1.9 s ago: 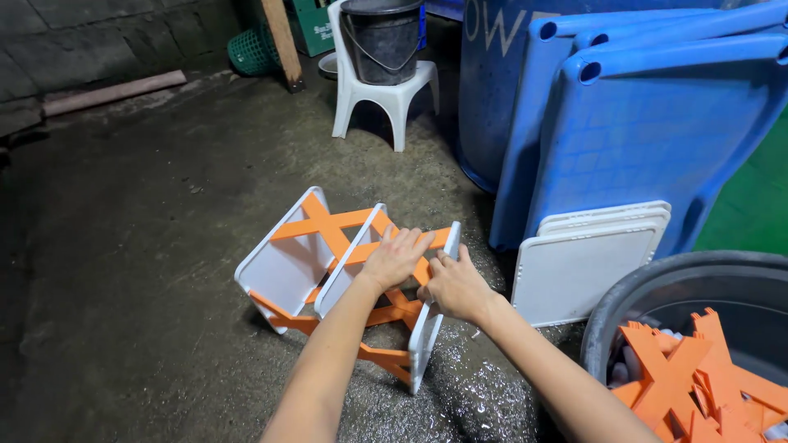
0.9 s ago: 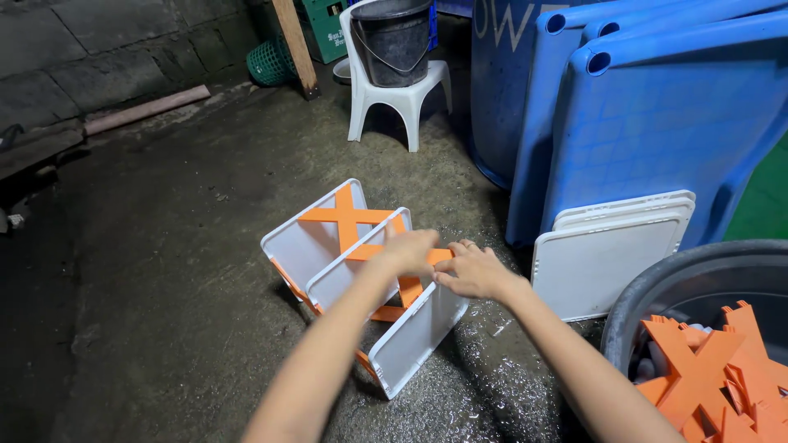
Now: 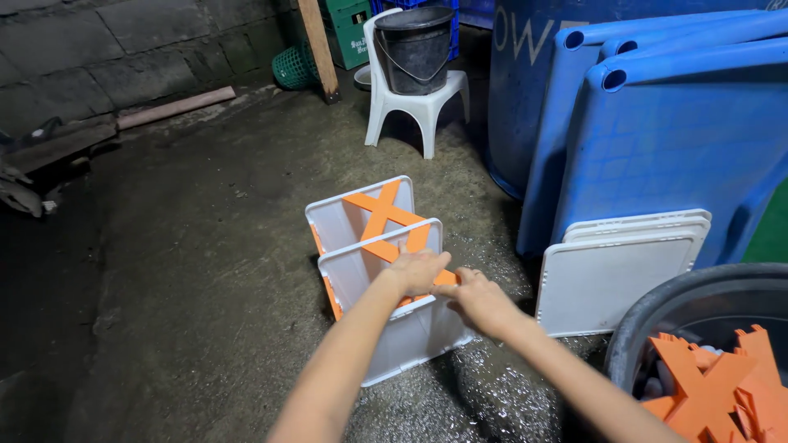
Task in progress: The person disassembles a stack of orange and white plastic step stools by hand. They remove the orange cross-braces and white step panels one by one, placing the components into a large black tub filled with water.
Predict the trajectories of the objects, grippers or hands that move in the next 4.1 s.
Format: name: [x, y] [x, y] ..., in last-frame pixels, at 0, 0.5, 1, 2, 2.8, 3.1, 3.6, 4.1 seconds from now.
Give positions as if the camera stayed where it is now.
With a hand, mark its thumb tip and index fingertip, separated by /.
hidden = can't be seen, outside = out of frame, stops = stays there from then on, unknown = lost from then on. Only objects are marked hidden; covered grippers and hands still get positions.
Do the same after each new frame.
orange and white plastic stool frame: [372, 244] [373, 245] [361, 244] [350, 249] [309, 245] [338, 279] [333, 283] [321, 283]
white plastic step panel: [416, 338] [419, 332] [407, 333] [410, 335] [393, 316] [424, 357] [412, 370] [429, 369]
white plastic step panel: [369, 271] [375, 267] [364, 266] [368, 268] [324, 259] [355, 298] [349, 298] [350, 293]
orange cross-brace: [332, 299] [334, 302] [322, 305] [340, 333] [385, 306] [401, 297] [387, 297] [390, 288]
orange cross-brace: [412, 262] [409, 258] [397, 256] [399, 251] [414, 239] [417, 258] [420, 290] [438, 307]
left hand: [445, 291]/[441, 267] [473, 260]/[451, 275] [459, 252]/[439, 266] [339, 252]/[333, 258] [351, 235]/[356, 212] [408, 261]/[418, 249] [414, 311]/[427, 271] [414, 305]/[421, 278]
right hand: [451, 307]/[431, 291] [460, 299]/[471, 287] [457, 309]/[463, 294] [411, 315]/[405, 307] [443, 274]/[441, 264] [459, 294]/[446, 273] [432, 339]/[421, 320] [457, 342]/[445, 320]

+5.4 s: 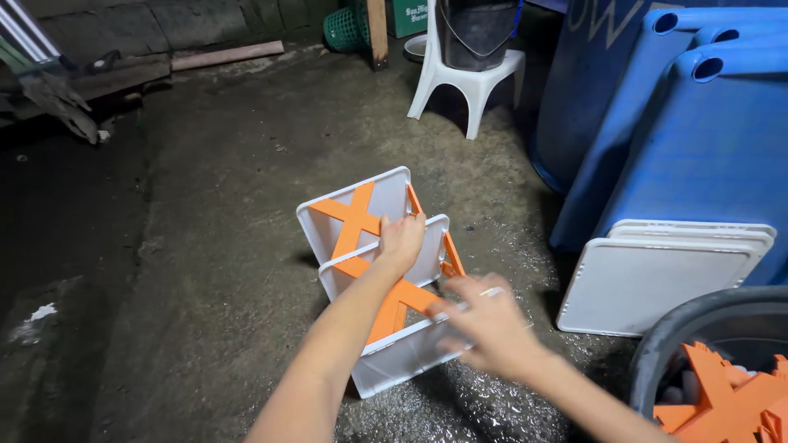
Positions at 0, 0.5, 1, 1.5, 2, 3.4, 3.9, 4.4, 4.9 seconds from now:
orange and white plastic stool frame: [369, 246] [382, 238] [372, 219] [367, 217] [366, 221] [352, 210] [384, 223] [391, 232] [395, 227]
white plastic step panel: [421, 347] [437, 328] [447, 342] [523, 315] [641, 298] [646, 295] stops
white plastic step panel: [388, 265] [401, 257] [390, 229] [387, 229] [382, 241] [370, 232] [399, 245] [410, 254] [404, 252]
orange cross-brace: [392, 293] [402, 272] [395, 237] [396, 243] [393, 247] [397, 241] [436, 271] [444, 284] [525, 323]
orange cross-brace: [453, 256] [466, 257] [463, 238] [458, 237] [464, 240] [445, 231] [473, 258] [485, 266] [486, 253]
orange cross-brace: hidden hidden [409, 299] [405, 299] [412, 301] [388, 289] [396, 308] [412, 317] [416, 322]
left hand: [420, 225]/[421, 221] [404, 267]/[399, 265] [391, 225]/[402, 234] [412, 262]/[401, 258] [604, 295]/[594, 288] [382, 215]/[388, 187] [392, 223]/[404, 189] [380, 254]/[405, 230] [460, 272]/[473, 240]
right hand: [456, 344]/[442, 308] [434, 320]/[418, 308] [445, 365]/[434, 358] [559, 297]/[547, 286] [655, 278]/[640, 251] [376, 251]/[380, 221] [408, 269]/[417, 245] [424, 280]/[421, 254] [494, 309]/[515, 282]

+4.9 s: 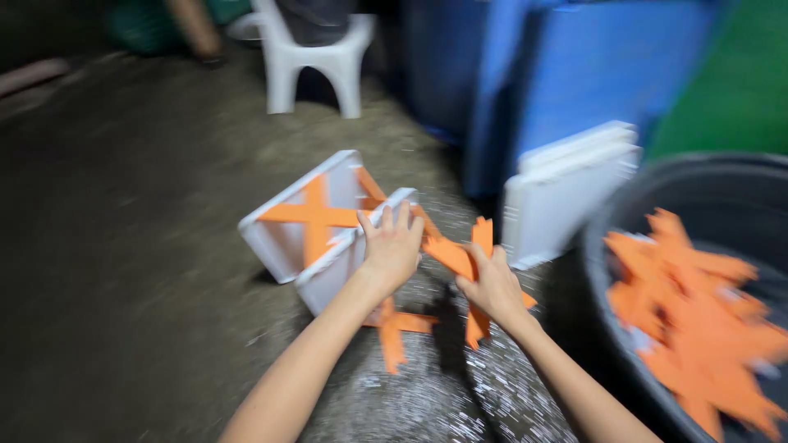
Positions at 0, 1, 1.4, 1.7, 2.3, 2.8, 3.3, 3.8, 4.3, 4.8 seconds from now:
orange and white plastic stool frame: [332, 240] [332, 243] [341, 243] [346, 249] [338, 245] [396, 212] [438, 228] [451, 232] [441, 228] [432, 233]
white plastic step panel: [351, 261] [361, 269] [359, 265] [362, 276] [346, 278] [410, 246] [453, 281] [450, 285] [431, 284] [428, 289]
orange cross-brace: [478, 273] [653, 282] [648, 287] stops
orange cross-brace: [428, 228] [463, 273] [445, 261] [446, 287] [441, 316] [616, 239] outside stops
orange cross-brace: [390, 324] [428, 334] [393, 333] [387, 355] [374, 352] [453, 303] [547, 314] [497, 318] [479, 333] [485, 336]
left hand: [412, 257]/[412, 221] [471, 219]/[474, 188] [390, 217]/[393, 208] [390, 223]/[393, 211] [419, 239]/[410, 231] [417, 203]/[410, 184] [398, 238]/[394, 226] [482, 257]/[485, 201] [482, 253]/[476, 229] [480, 252]/[474, 231]
right hand: [457, 277]/[465, 243] [681, 314]/[718, 295] [534, 277]/[531, 260] [443, 274]/[437, 266] [430, 311]/[425, 301] [588, 229]/[603, 205] [534, 268]/[536, 259] [492, 309]/[486, 299] [468, 312]/[461, 304] [474, 320]/[470, 313]

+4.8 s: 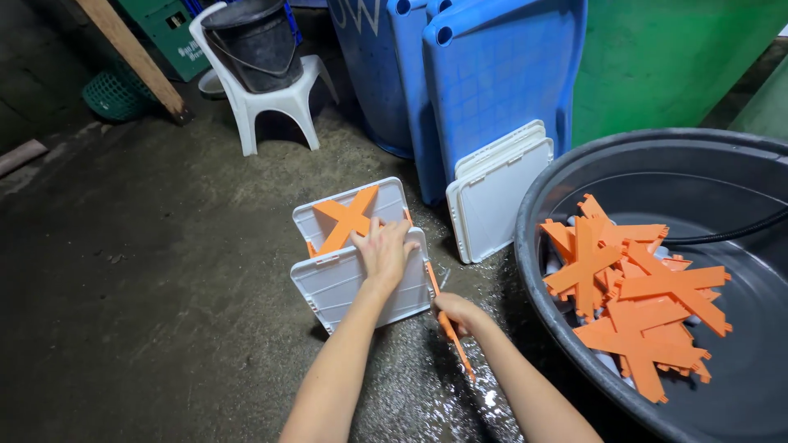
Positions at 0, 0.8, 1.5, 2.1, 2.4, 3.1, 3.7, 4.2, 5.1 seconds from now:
orange and white plastic stool frame: [357, 234] [355, 225] [352, 266] [339, 264] [337, 264] [329, 262] [338, 258] [311, 237] [280, 286]
white plastic step panel: [363, 283] [385, 268] [392, 307] [389, 303] [391, 305] [366, 312] [372, 311] [354, 286] [346, 307]
orange cross-brace: [448, 322] [606, 273] [594, 270] hidden hidden hidden hidden hidden hidden
left hand: [416, 245]/[408, 227] [379, 242]/[368, 241] [377, 260]/[365, 265] [387, 267]/[408, 245] [389, 260]/[390, 257] [373, 264]/[387, 224] [304, 248]/[306, 240] [312, 194]/[303, 186] [298, 251]/[291, 247]
right hand: [434, 308]/[432, 304] [527, 219]/[553, 197] [421, 241]/[411, 229] [426, 256]/[413, 246] [429, 271]/[390, 264] [417, 278]/[388, 261] [346, 261]/[350, 229] [370, 305]/[347, 310] [349, 302]/[332, 277]

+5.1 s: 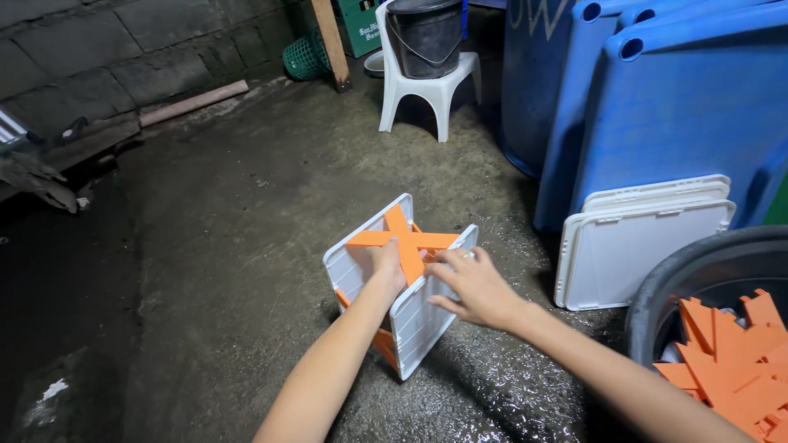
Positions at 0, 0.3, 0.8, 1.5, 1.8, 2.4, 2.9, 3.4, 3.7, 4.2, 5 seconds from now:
orange and white plastic stool frame: [376, 261] [392, 253] [397, 245] [409, 241] [400, 250] [430, 235] [410, 237] [398, 257] [400, 254] [416, 245] [405, 253]
white plastic step panel: [431, 308] [435, 310] [439, 297] [441, 299] [437, 312] [443, 303] [444, 296] [448, 292] [444, 293] [472, 296] [546, 286]
orange cross-brace: [369, 332] [353, 291] [356, 279] [364, 277] [358, 288] [384, 298] [400, 252] [414, 249] [409, 251] [427, 248] [431, 224]
left hand: [398, 235]/[393, 230] [409, 235]/[403, 231] [407, 216]/[409, 229] [432, 223]/[407, 232] [422, 219]/[401, 228] [402, 226]/[406, 233] [396, 232]/[395, 239] [404, 232]/[405, 235] [404, 238]/[404, 242] [416, 237]/[400, 241] [424, 214]/[429, 210]
right hand: [433, 304]/[425, 272] [423, 327]/[407, 297] [431, 299]/[402, 283] [456, 296]/[449, 274] [459, 294]/[452, 282] [473, 272]/[469, 260] [513, 267]/[512, 251] [426, 302]/[413, 280] [425, 326]/[392, 297] [436, 325]/[407, 314] [578, 248]/[573, 233]

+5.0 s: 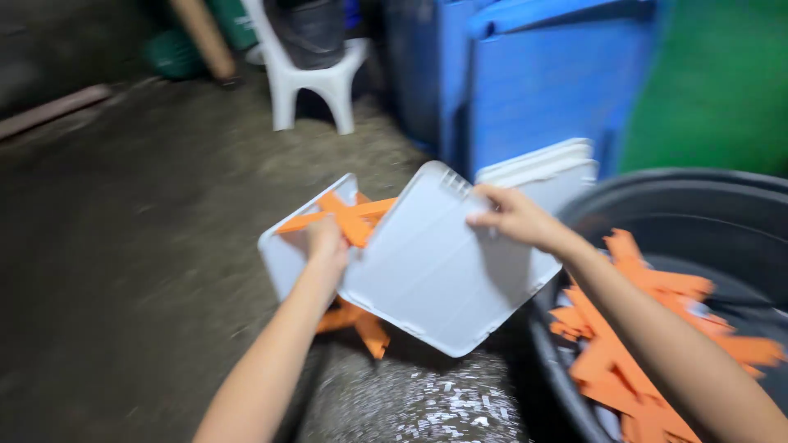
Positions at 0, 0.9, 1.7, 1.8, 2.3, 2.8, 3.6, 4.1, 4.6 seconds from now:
orange and white plastic stool frame: [320, 252] [371, 248] [364, 258] [373, 258] [383, 253] [380, 261] [341, 276] [380, 268] [387, 254]
white plastic step panel: [446, 261] [596, 180] [533, 217] stops
orange cross-brace: [342, 218] [397, 223] [371, 255] [373, 263] [388, 268] [417, 259] [422, 257] [447, 238] [614, 294]
left hand: [333, 210]/[338, 204] [387, 216]/[391, 213] [358, 249]/[363, 253] [357, 249]/[364, 252] [367, 257]/[365, 250] [358, 235]/[359, 208] [316, 269]/[316, 252] [360, 254]/[366, 248] [342, 244]/[338, 243]
right hand: [474, 218]/[469, 204] [651, 116]/[663, 129] [399, 226]/[402, 212] [364, 254]/[371, 233] [373, 262]/[394, 232] [399, 260]/[404, 234] [421, 261]/[402, 244] [439, 245]/[433, 217] [572, 254]/[589, 217]

